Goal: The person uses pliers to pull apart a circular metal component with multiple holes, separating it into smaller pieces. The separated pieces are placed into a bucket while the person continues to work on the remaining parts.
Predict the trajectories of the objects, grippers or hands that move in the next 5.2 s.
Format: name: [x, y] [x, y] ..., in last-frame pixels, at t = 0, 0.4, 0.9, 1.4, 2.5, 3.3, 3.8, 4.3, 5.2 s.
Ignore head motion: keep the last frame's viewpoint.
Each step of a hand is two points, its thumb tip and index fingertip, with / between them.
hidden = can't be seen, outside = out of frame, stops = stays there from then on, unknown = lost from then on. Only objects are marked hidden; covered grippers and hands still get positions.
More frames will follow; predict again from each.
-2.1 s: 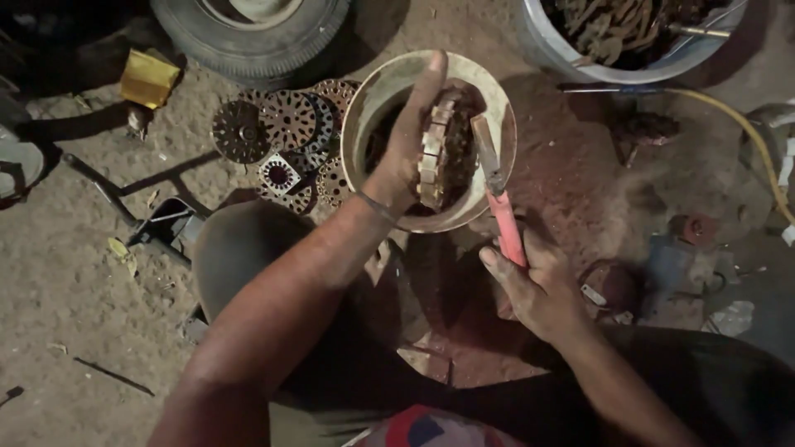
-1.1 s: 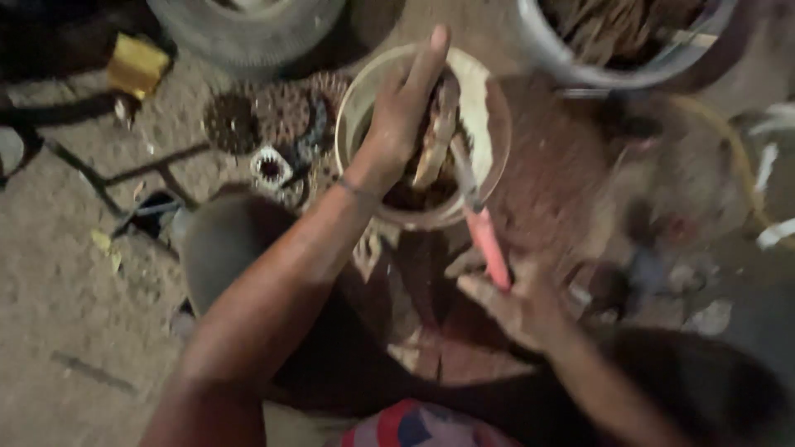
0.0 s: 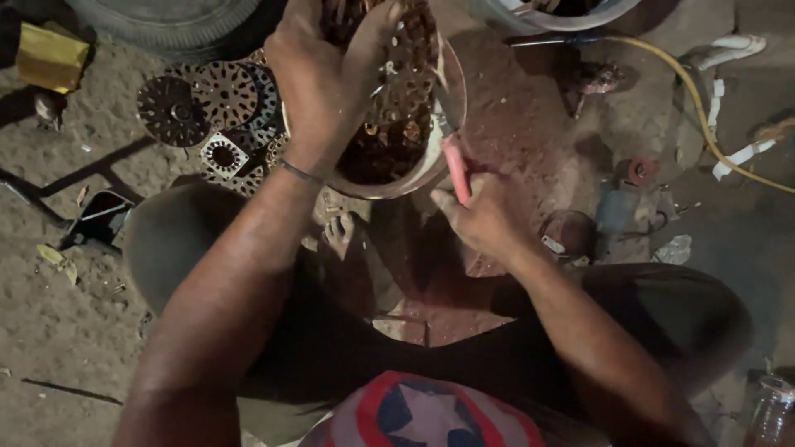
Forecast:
round metal motor stator with copper windings: [391, 56] [398, 52] [391, 43] [401, 51] [388, 53] [396, 62] [430, 62] [396, 64] [362, 95]
pliers with pink-red handles: [450, 139] [458, 162] [467, 149] [484, 155] [476, 152] [483, 160] [530, 134] [476, 146] [444, 175]
left hand: [391, 15]/outside [405, 28]/outside outside outside outside/[398, 6] outside/[414, 4] [405, 5]/[439, 17] outside/[399, 10] outside/[369, 38]
right hand: [441, 199]/[447, 174] [454, 230]/[443, 240] [454, 233]/[446, 224] [480, 228]/[480, 165] [479, 224]/[467, 172] [483, 227]/[482, 165] [518, 157]/[546, 136] [430, 143]/[449, 132] [446, 238]/[430, 206]

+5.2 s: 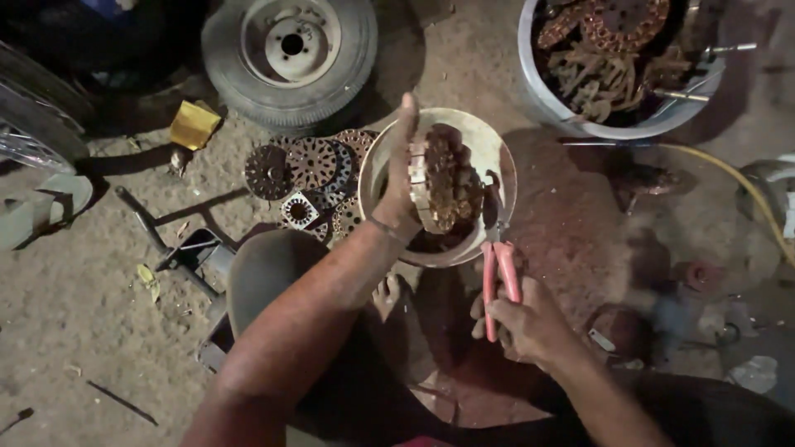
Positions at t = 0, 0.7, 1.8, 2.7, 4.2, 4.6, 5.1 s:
round metal motor stator with copper windings: [441, 179] [475, 183] [436, 187] [438, 198] [423, 172] [432, 187] [442, 186]
pliers with pink-red handles: [498, 248] [494, 241] [485, 253] [495, 240] [492, 238] [479, 256] [473, 258]
left hand: [404, 95]/[453, 139] [442, 112]/[474, 152] [445, 111]/[451, 147] [455, 134]/[440, 156] [408, 95]/[447, 148] [436, 105]/[447, 147] [439, 114]/[453, 153]
right hand: [495, 306]/[482, 275] [469, 237]/[487, 218] [493, 297]/[505, 283] [492, 261]/[515, 240] [496, 294]/[494, 260] [481, 295]/[490, 276] [456, 309]/[463, 304]

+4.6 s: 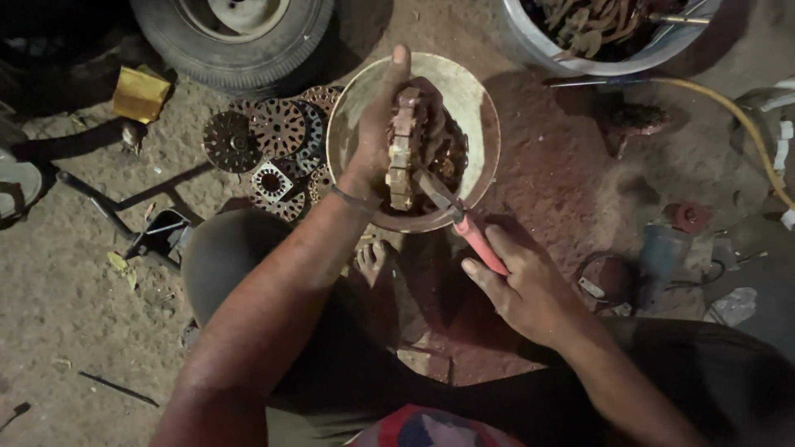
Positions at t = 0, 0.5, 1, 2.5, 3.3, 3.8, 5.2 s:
round metal motor stator with copper windings: [405, 148] [418, 145] [439, 125] [437, 114] [462, 179] [409, 141] [438, 121]
pliers with pink-red handles: [462, 221] [457, 223] [491, 203] [474, 200] [510, 162] [461, 209] [501, 192]
left hand: [402, 48]/[418, 99] [406, 59]/[427, 106] [442, 81]/[451, 83] [443, 81]/[419, 70] [451, 108]/[459, 139] [390, 56]/[441, 99] [439, 83]/[433, 73]
right hand: [466, 263]/[474, 242] [441, 279]/[448, 272] [462, 254]/[463, 249] [470, 247]/[478, 237] [475, 221]/[478, 200] [459, 262]/[464, 226] [476, 233]/[476, 223]

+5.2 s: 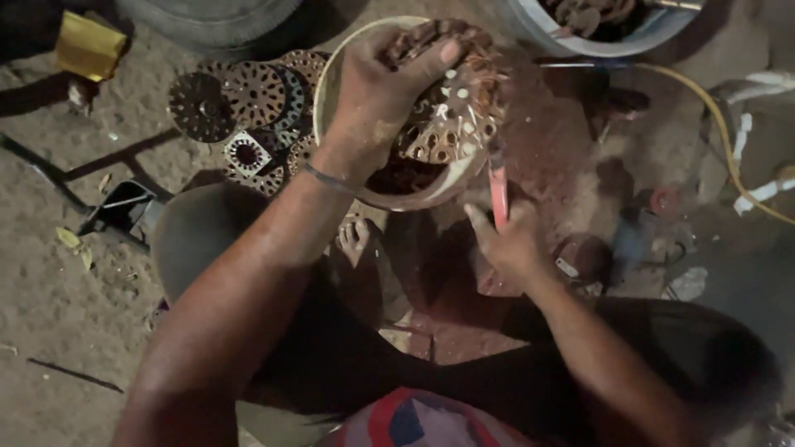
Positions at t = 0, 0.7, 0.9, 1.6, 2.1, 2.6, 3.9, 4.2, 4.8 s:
round metal motor stator with copper windings: [445, 93] [452, 95] [435, 76] [434, 139] [421, 124] [425, 107] [459, 86] [466, 105] [472, 93]
pliers with pink-red handles: [497, 171] [502, 157] [504, 150] [441, 237] [469, 208] [470, 195] [490, 184] [483, 194] [502, 201]
left hand: [450, 51]/[441, 41] [451, 53]/[420, 25] [398, 3]/[408, 16] [441, 61]/[458, 126] [420, 45]/[461, 99] outside/[427, 75] outside/[452, 39] [469, 25]/[452, 56] [468, 60]/[472, 19]
right hand: [470, 213]/[470, 202] [495, 189]/[499, 178] [493, 193]/[495, 168] [452, 343]/[444, 352] [461, 278]/[455, 265] [468, 256]/[468, 200] [477, 240]/[485, 190] [476, 252]/[469, 227] [478, 262]/[470, 218]

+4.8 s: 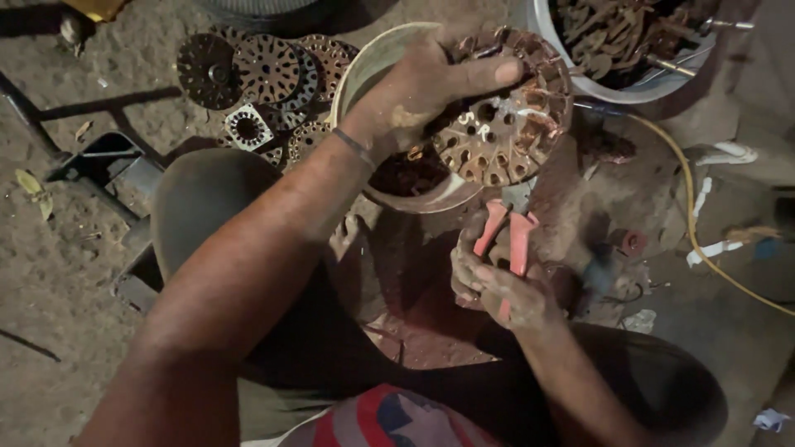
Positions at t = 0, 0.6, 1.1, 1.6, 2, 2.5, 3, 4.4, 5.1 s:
round metal motor stator with copper windings: [503, 109] [499, 126] [456, 102] [462, 151] [454, 136] [450, 134] [452, 132] [488, 133] [493, 153]
pliers with pink-red handles: [512, 216] [534, 181] [516, 166] [488, 201] [500, 192] [513, 187] [491, 205] [544, 166] [494, 213]
left hand: [510, 77]/[514, 40] [497, 94]/[463, 91] [445, 33]/[433, 42] [494, 85]/[491, 146] [474, 66]/[493, 103] [470, 67]/[496, 99] [495, 63]/[489, 114] [475, 70]/[508, 107] [447, 181]/[501, 134]
right hand: [480, 271]/[477, 227] [524, 191]/[553, 174] [506, 182]/[538, 170] [474, 245]/[498, 198] [495, 226]/[517, 203] [501, 239]/[500, 208] [493, 253]/[507, 242] [541, 181]/[571, 177] [470, 259]/[468, 239]

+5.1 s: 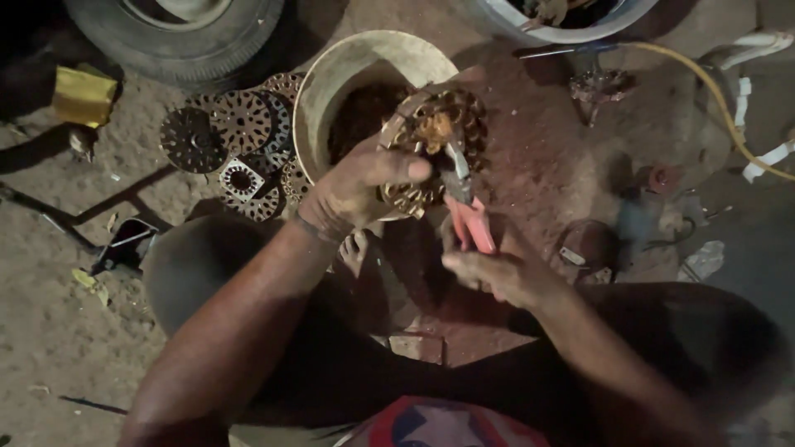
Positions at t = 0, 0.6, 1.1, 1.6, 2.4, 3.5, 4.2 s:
round metal motor stator with copper windings: [432, 149] [424, 126] [416, 97] [433, 112] [428, 136] [402, 156] [401, 139]
pliers with pink-red handles: [465, 202] [469, 173] [463, 181] [471, 184] [452, 198] [455, 179] [467, 168]
left hand: [392, 190]/[438, 126] [422, 111]/[456, 85] [445, 166]/[417, 21] [466, 188]/[434, 40] [385, 115]/[436, 94] [413, 107]/[438, 126] [382, 76]/[434, 81]
right hand: [451, 254]/[448, 234] [472, 220]/[467, 199] [470, 233]/[484, 238] [468, 223]/[477, 211] [479, 249]/[464, 257] [465, 214]/[468, 192] [467, 219]/[463, 214]

